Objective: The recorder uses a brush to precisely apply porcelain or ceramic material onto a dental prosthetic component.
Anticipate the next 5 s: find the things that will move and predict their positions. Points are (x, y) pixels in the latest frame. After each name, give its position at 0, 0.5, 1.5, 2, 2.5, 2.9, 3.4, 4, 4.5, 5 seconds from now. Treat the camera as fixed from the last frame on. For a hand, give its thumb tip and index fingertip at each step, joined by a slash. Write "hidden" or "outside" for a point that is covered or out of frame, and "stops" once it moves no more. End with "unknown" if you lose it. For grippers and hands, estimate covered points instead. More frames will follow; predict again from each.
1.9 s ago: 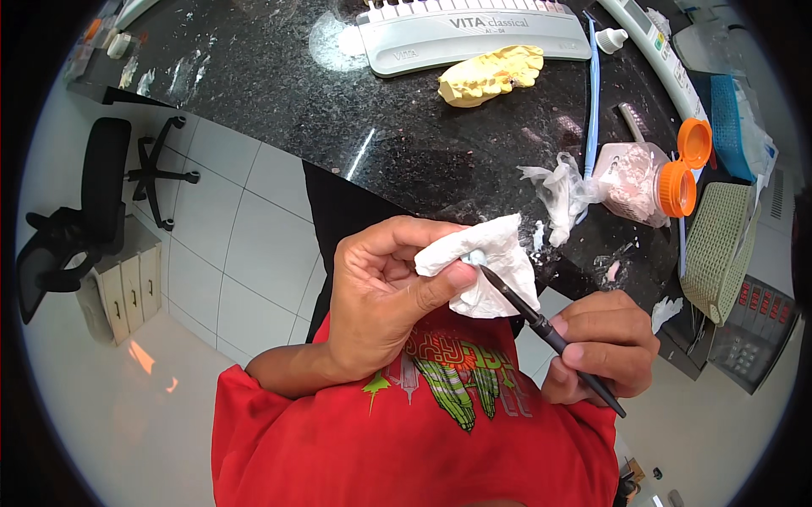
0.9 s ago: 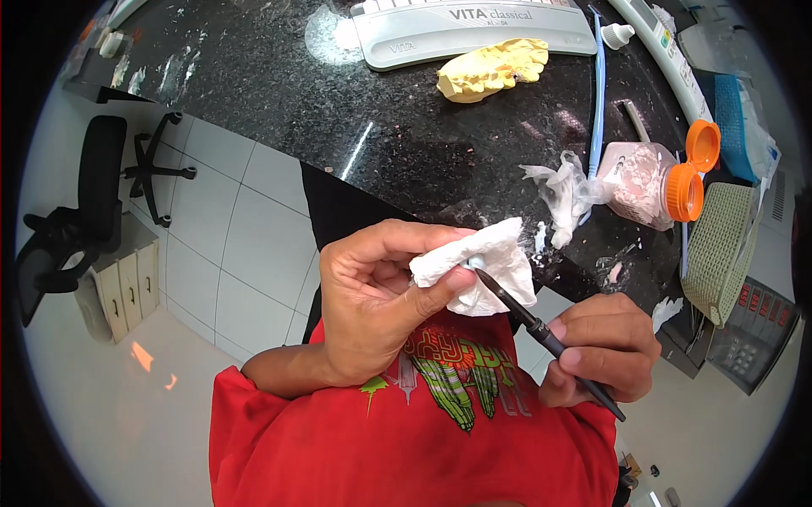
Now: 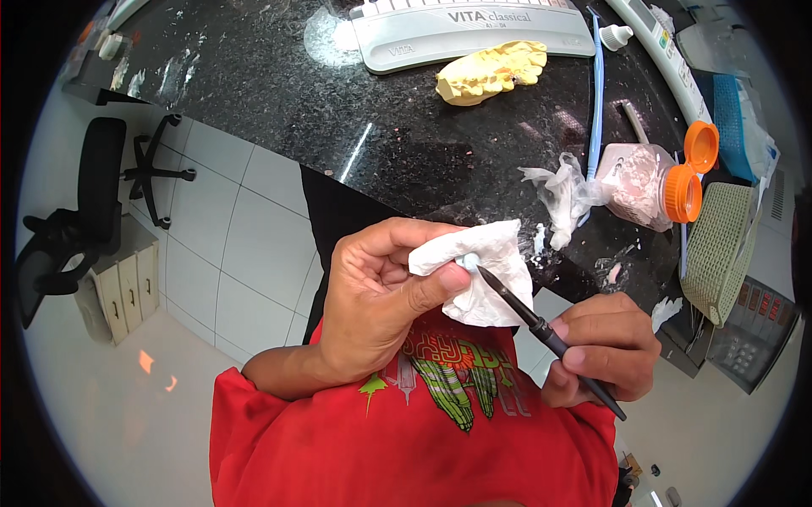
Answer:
black fine-tipped brush: (552, 340) (551, 340) (542, 339) (540, 340) (541, 339) (544, 342) (539, 341) stops
right hand: (544, 365)/(570, 349) (543, 371)/(566, 356) (524, 364)/(556, 351) (524, 364)/(556, 351) (528, 369)/(560, 353) (528, 372)/(557, 355) (528, 370)/(559, 352) (527, 371)/(557, 354) stops

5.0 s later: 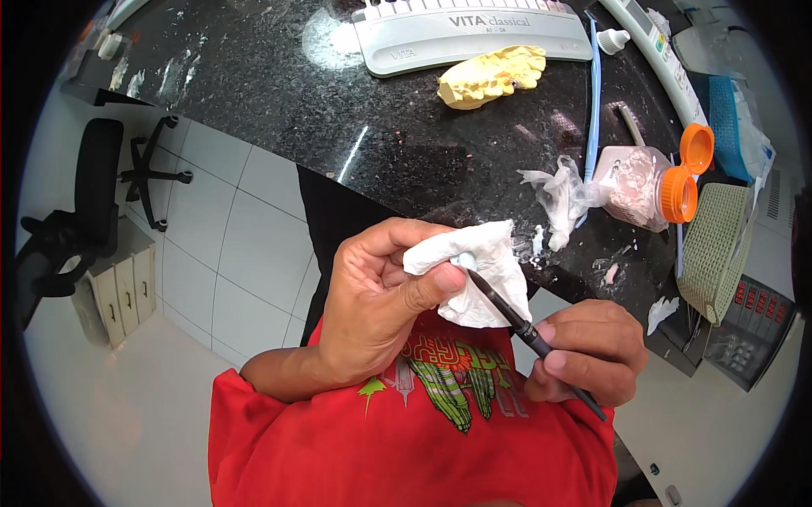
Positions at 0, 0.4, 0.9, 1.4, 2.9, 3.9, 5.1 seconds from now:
black fine-tipped brush: (535, 342) (661, 310) (610, 322) (638, 337) (668, 336) (680, 336) (670, 326)
folded white tissue: (480, 266) (482, 275) (485, 311) (499, 319) (577, 288) (573, 277) (556, 288)
small pale blue dental crown: (463, 261) (463, 268) (476, 301) (491, 310) (589, 280) hidden (566, 303)
left hand: (452, 274)/(455, 234) (452, 281)/(456, 240) (467, 321)/(463, 275) (481, 328)/(483, 290) (567, 313)/(564, 254) (580, 293)/(575, 245) (566, 326)/(563, 261)
right hand: (522, 368)/(553, 354) (605, 405)/(613, 340) (502, 365)/(558, 351) (506, 376)/(573, 361) (612, 308)/(649, 321) (677, 308)/(675, 286) (595, 315)/(643, 276)

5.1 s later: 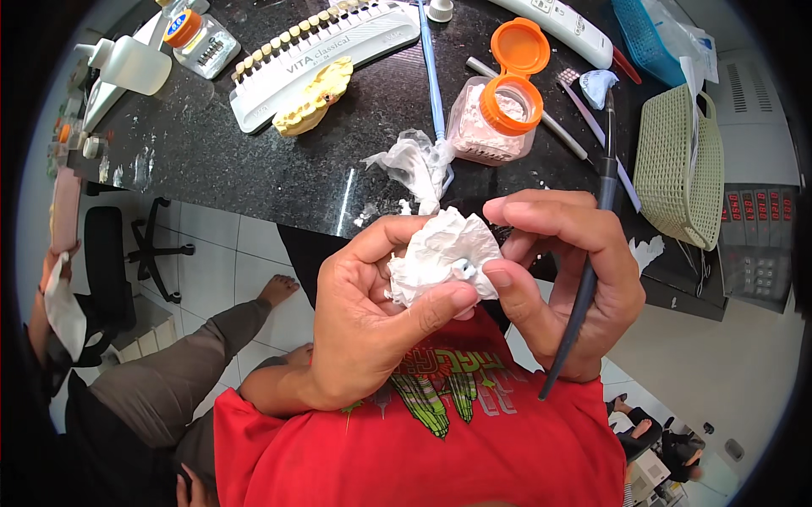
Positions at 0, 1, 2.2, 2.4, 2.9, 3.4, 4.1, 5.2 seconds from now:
black fine-tipped brush: (594, 257) (582, 253) hidden hidden hidden hidden (521, 292) (524, 288)
folded white tissue: (447, 256) (439, 270) (349, 258) (347, 252) (293, 259) (349, 262) (358, 257) (360, 259)
small pale blue dental crown: (463, 269) (446, 282) (347, 266) (345, 261) (286, 265) (345, 269) (356, 268) (359, 271)
left hand: (466, 291)/(453, 229) (444, 299)/(431, 241) (337, 272)/(346, 249) (329, 268)/(343, 243) (268, 270)/(272, 233) (324, 276)/(331, 234) (333, 275)/(341, 238) (337, 275)/(342, 239)
right hand: (488, 270)/(523, 210) (474, 276)/(506, 218) unknown

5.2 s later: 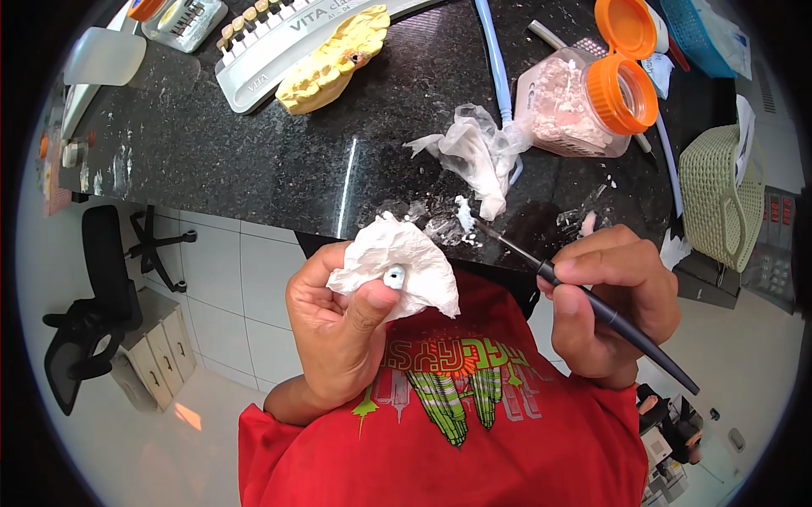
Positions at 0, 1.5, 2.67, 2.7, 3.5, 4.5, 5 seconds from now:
black fine-tipped brush: (590, 300) (531, 328) (531, 331) (532, 331) (535, 324) hidden hidden
folded white tissue: (395, 262) (413, 261) (413, 262) (413, 262) (409, 265) (375, 264) (350, 260)
small pale blue dental crown: (395, 276) (417, 273) (418, 275) (418, 275) (415, 284) (378, 273) (350, 269)
left hand: (372, 288)/(367, 235) (402, 295)/(400, 249) (406, 300)/(397, 251) (407, 301)/(396, 252) (407, 305)/(391, 259) (371, 288)/(362, 252) (340, 282)/(340, 250)
right hand: (556, 282)/(572, 266) (530, 346)/(542, 324) (531, 353)/(542, 327) (531, 353)/(542, 328) (538, 346)/(552, 311) unknown

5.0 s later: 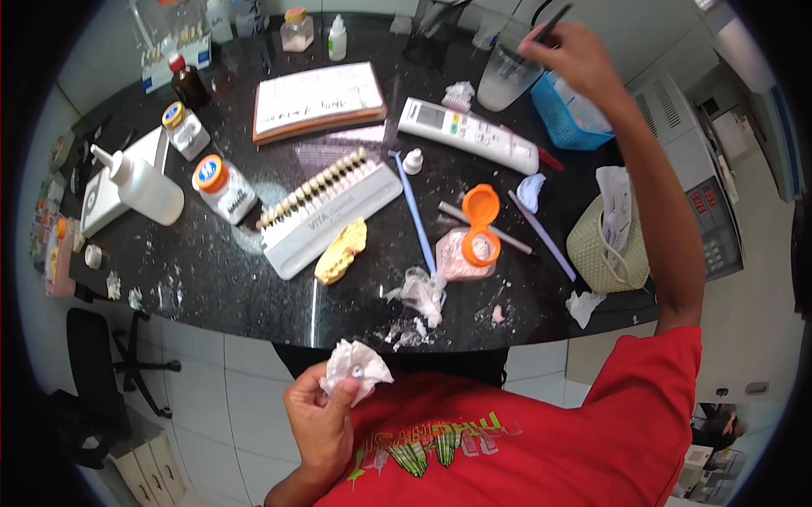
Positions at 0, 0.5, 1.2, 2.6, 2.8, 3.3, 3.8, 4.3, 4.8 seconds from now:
black fine-tipped brush: (538, 37) (508, 354) (508, 357) (500, 355) (494, 374) (467, 382) stops
folded white tissue: (355, 368) (346, 361) (361, 368) (374, 364) (378, 362) (382, 360) stops
small pale blue dental crown: (357, 373) (347, 368) (364, 375) (377, 371) (383, 370) (390, 366) stops
left hand: (352, 380)/(347, 363) (333, 373)/(340, 346) (352, 384)/(353, 350) (368, 381)/(364, 350) (371, 382)/(353, 338) (379, 380)/(364, 346) (387, 377)/(372, 351) stops
right hand: (533, 44)/(540, 39) (501, 358)/(513, 341) (493, 355)/(495, 339) (494, 360)/(503, 340) (490, 397)/(496, 376) (474, 397)/(474, 374) stops

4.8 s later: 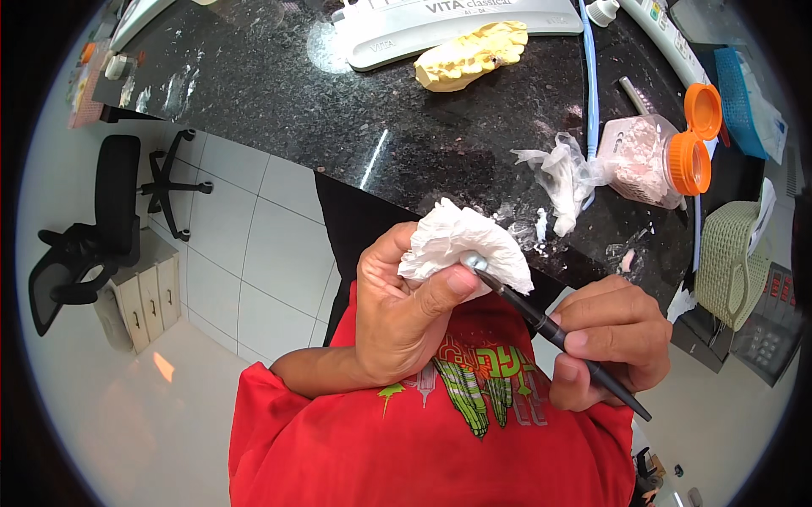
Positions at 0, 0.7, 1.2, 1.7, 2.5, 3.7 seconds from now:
black fine-tipped brush: (562, 338) (561, 339) (570, 342) (592, 340) (573, 337) (623, 352)
left hand: (457, 279)/(451, 219) (457, 277)/(451, 221) (457, 279)/(452, 219) (440, 272)/(456, 227) unknown
right hand: (556, 355)/(581, 335) (553, 355)/(581, 336) (560, 359)/(590, 336) (567, 354)/(599, 341) (562, 354)/(583, 335) (602, 364)/(620, 350)

